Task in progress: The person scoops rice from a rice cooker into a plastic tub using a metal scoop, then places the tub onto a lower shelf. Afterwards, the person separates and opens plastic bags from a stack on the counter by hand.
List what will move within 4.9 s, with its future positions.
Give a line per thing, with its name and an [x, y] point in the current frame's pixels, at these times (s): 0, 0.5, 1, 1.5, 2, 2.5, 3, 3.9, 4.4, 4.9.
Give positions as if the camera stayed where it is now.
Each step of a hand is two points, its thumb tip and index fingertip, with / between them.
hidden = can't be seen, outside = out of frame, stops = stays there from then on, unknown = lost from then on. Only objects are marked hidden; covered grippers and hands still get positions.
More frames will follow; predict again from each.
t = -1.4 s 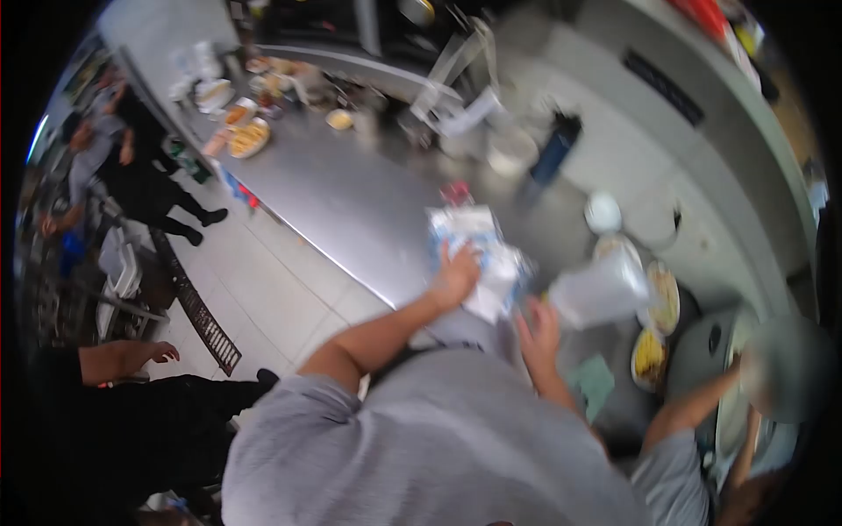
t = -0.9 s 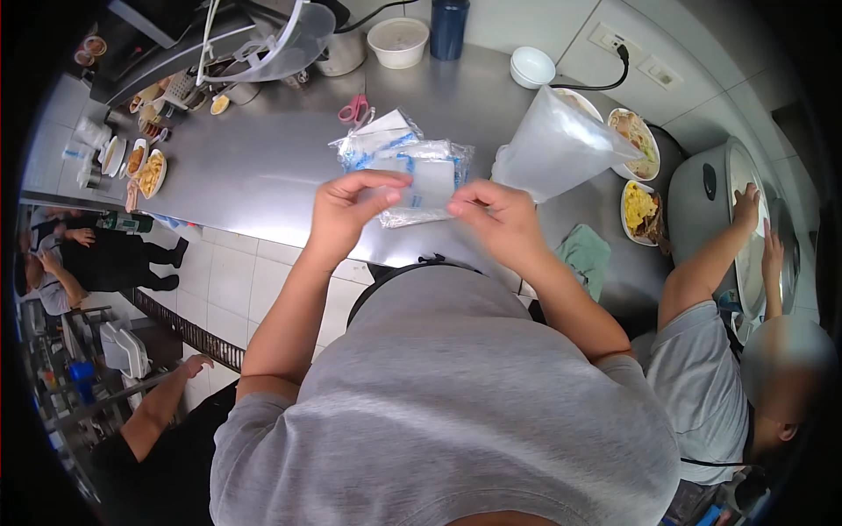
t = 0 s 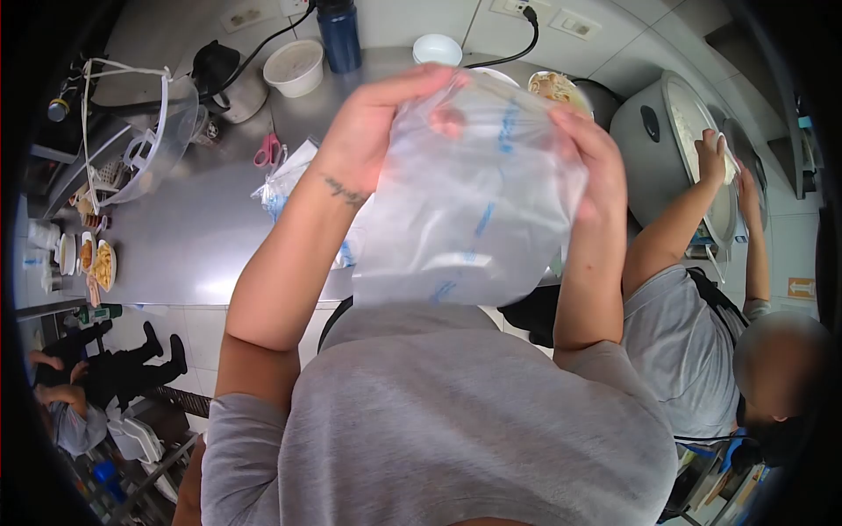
clear plastic bag with blue print: [463, 197] [463, 148] [458, 135] [458, 135] hidden hidden hidden hidden hidden hidden
clear plastic bag with blue print: hidden [417, 236] [407, 245] [437, 245] [506, 200] [462, 134] [466, 126] [466, 126] hidden hidden
clear plastic bag with blue print: hidden hidden hidden hidden hidden [337, 220] [353, 223] [405, 226] [482, 194] [468, 116]
left hand: [432, 86]/[460, 97] [420, 152]/[411, 155] [413, 199]/[405, 161] [448, 213]/[441, 224] [434, 100]/[447, 107] [402, 160]/[397, 158] [335, 228]/[333, 222] [392, 219]/[369, 207] [449, 91]/[447, 101] [400, 142]/[396, 153]
right hand: [547, 121]/[538, 122] [478, 159]/[474, 154] [420, 225]/[426, 188] [492, 216]/[489, 212] [551, 114]/[535, 112] [487, 159]/[481, 157] [397, 214]/[400, 198] [471, 199]/[472, 191] [532, 109]/[530, 113] [518, 143]/[516, 144]

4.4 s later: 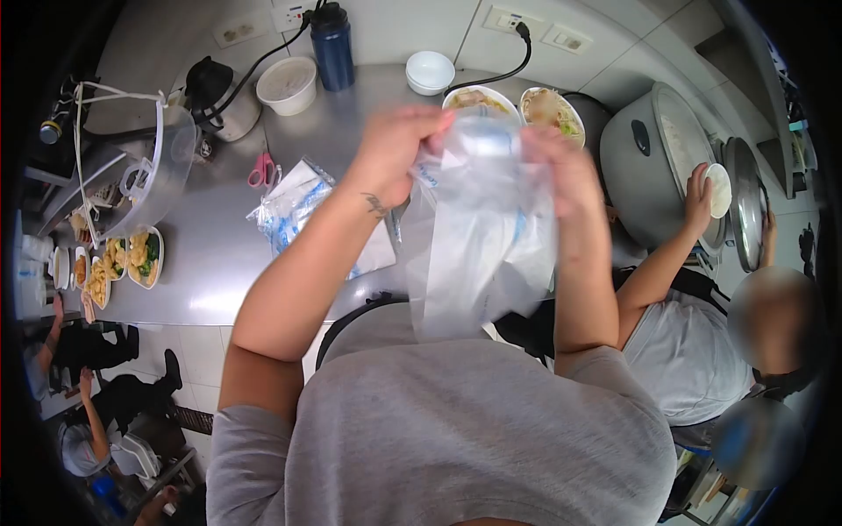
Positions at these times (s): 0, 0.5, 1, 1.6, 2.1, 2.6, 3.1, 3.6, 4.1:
clear plastic bag with blue print: [480, 224] [466, 146] [466, 146] [466, 146] [466, 146] hidden hidden hidden hidden
clear plastic bag with blue print: hidden [405, 255] [406, 261] [393, 300] [547, 220] [470, 158] [465, 142] stops
clear plastic bag with blue print: hidden hidden hidden hidden hidden [354, 232] [354, 232] [343, 254] [456, 255]
left hand: [448, 121]/[446, 129] [396, 166]/[392, 176] [378, 262]/[379, 222] [429, 260]/[432, 243] [470, 164]/[481, 178] [415, 165]/[415, 170] [332, 239]/[330, 229] [327, 266]/[316, 259] [414, 235]/[393, 238]
right hand: [529, 137]/[527, 141] [513, 166]/[510, 167] [421, 242]/[422, 222] [480, 237]/[474, 225] [592, 178]/[574, 165] [469, 169]/[466, 163] [438, 249]/[437, 241] [370, 258]/[371, 250] [524, 245]/[512, 239]

